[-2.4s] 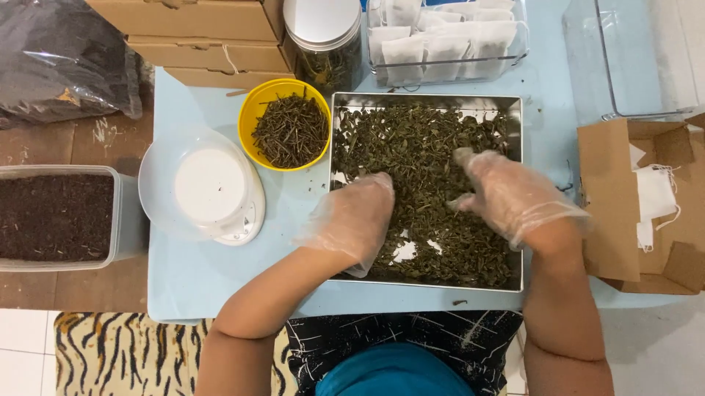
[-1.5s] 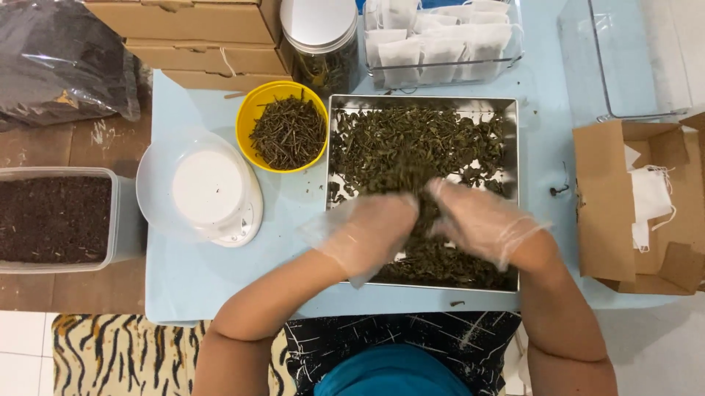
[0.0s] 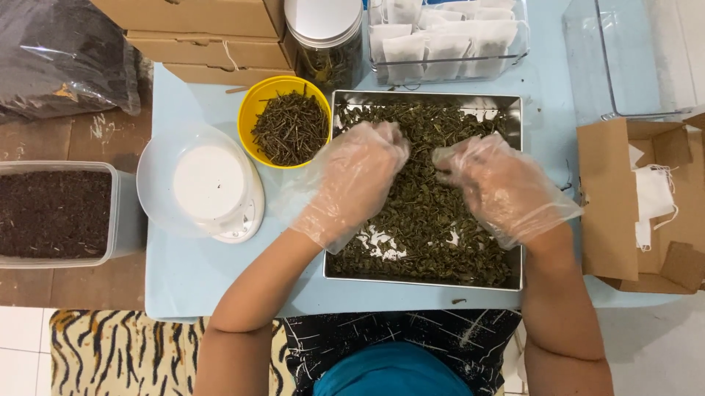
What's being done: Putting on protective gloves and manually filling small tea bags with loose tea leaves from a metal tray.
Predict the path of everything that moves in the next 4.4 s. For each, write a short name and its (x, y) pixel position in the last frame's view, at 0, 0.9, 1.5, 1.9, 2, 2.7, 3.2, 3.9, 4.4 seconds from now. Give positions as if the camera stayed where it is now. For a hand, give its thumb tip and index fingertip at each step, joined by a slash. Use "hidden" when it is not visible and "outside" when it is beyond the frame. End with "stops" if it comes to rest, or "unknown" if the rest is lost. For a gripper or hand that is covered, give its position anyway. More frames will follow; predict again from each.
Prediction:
left hand: (376, 155)/(382, 159) (366, 149)/(408, 128) (356, 155)/(396, 123) (352, 159)/(398, 127) (372, 158)/(376, 155) (433, 164)/(441, 147) (416, 140)/(422, 148) (429, 164)/(438, 162) (303, 117)/(291, 120)
right hand: (458, 177)/(447, 182) (498, 171)/(468, 136) (468, 170)/(454, 132) (466, 154)/(449, 161) (460, 151)/(446, 152) (452, 170)/(458, 154) (457, 173)/(458, 152) (449, 180)/(452, 162) (466, 134)/(468, 139)

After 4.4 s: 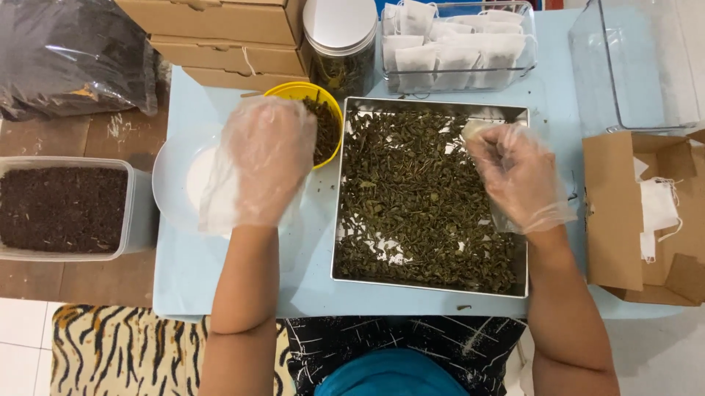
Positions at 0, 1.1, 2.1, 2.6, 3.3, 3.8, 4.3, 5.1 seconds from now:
left hand: (315, 123)/(304, 126) (392, 179)/(403, 167) (381, 180)/(389, 172) (369, 168)/(406, 134) (373, 199)/(387, 201) (408, 198)/(405, 194) (395, 156)/(434, 166) (395, 201)/(418, 158)
right hand: (474, 143)/(475, 147) (463, 171)/(456, 170) (460, 164)/(442, 161) (471, 174)/(454, 164) (492, 237)/(467, 207) (492, 210)/(482, 203) (473, 206)/(453, 175) (458, 188)/(452, 151)

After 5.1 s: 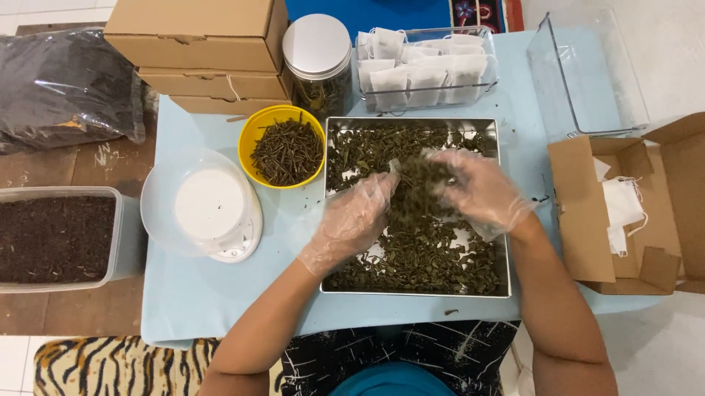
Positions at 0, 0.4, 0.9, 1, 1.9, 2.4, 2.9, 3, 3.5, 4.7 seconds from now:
left hand: (377, 214)/(395, 172) (379, 201)/(388, 153) (371, 192)/(385, 155) (367, 191)/(381, 153) (364, 175)/(386, 148) (404, 206)/(401, 159) (387, 184)/(388, 144) (398, 196)/(391, 148) (414, 233)/(425, 188) (416, 242)/(430, 208)
right hand: (434, 197)/(426, 164) (442, 180)/(429, 152) (439, 167)/(439, 150) (440, 165)/(430, 149) (452, 157)/(442, 151) (433, 187)/(418, 177) (459, 169)/(443, 161) (457, 169)/(444, 162) (425, 193)/(416, 180) (431, 212)/(427, 201)

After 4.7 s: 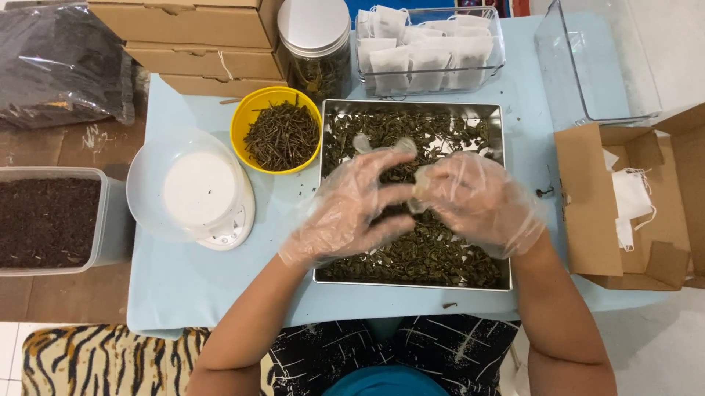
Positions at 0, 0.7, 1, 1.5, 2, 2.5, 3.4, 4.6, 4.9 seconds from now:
white drawstring tea bag: (632, 194) (632, 194) (632, 194) (632, 194) (632, 194) (632, 194) hidden (634, 191) (665, 170)
left hand: (413, 229)/(428, 194) (387, 193)/(395, 159) (386, 174)/(392, 136) (397, 188)/(410, 173) (405, 199)/(375, 206) (393, 194)/(408, 163) (394, 187)/(407, 167) stops
right hand: (430, 198)/(426, 187) (450, 181)/(420, 158) (463, 165)/(449, 149) (455, 156)/(456, 159) (440, 174)/(437, 173) (477, 178)/(459, 155) (628, 180)/(635, 206) (617, 186)/(636, 194) (679, 224)/(661, 155)

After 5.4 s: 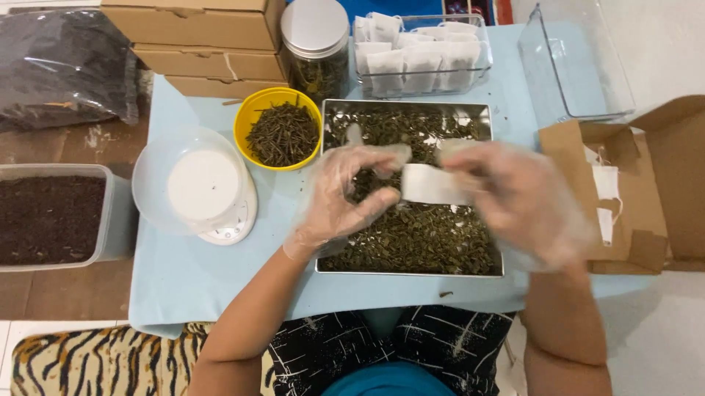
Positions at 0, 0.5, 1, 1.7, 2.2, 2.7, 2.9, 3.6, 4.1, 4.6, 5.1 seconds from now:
white drawstring tea bag: (434, 185) (390, 166) (381, 135) (381, 149) (382, 153) (398, 147) (382, 151) (394, 178) (386, 174) (379, 165) (381, 167)
left hand: (397, 189)/(400, 155) (389, 172)/(386, 161) (377, 163)/(377, 169) (382, 173)/(387, 170) (386, 173)/(392, 174) (388, 176)/(387, 180) (384, 174)/(385, 177) (401, 191)/(394, 162) (400, 178)/(391, 180) (388, 173)/(379, 170) (393, 174)/(385, 170)
right hand: (469, 176)/(457, 156) (405, 172)/(389, 161) (409, 152)/(412, 163) (400, 177)/(398, 173) (390, 178)/(388, 177) (410, 170)/(410, 179) (406, 188)/(398, 183) (409, 183)/(404, 186) (418, 169)/(415, 167) (433, 174)/(438, 176) (439, 169)/(427, 156)

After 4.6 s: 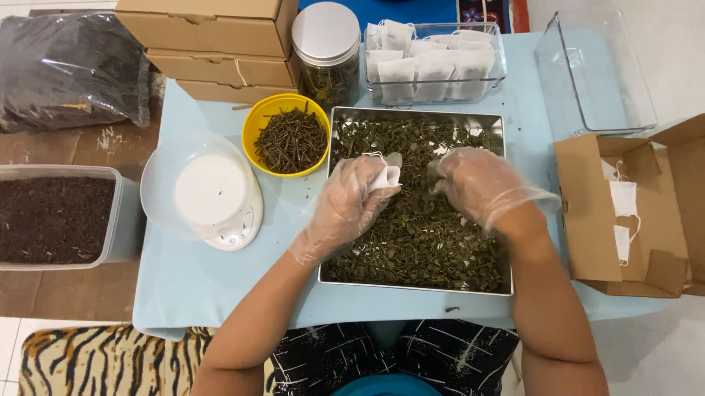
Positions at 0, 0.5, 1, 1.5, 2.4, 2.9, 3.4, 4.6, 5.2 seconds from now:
white drawstring tea bag: (384, 178) (387, 180) (394, 186) (378, 183) (371, 183) (372, 183) (389, 211) (374, 179) (373, 180)
left hand: (394, 186)/(384, 181) (399, 187)/(390, 182) (404, 188)/(393, 189) (400, 185)/(391, 175) (388, 175)/(384, 176) (386, 176)/(384, 175) (401, 210)/(399, 204) (388, 182)/(382, 181) (385, 180)/(380, 176)
right hand: (441, 185)/(447, 187) (447, 181)/(435, 167) (434, 185)/(430, 180) (414, 191)/(412, 191) (418, 173)/(409, 157) (414, 184)/(410, 183) (388, 139)/(381, 132) (439, 180)/(436, 182) (421, 186)/(425, 185)

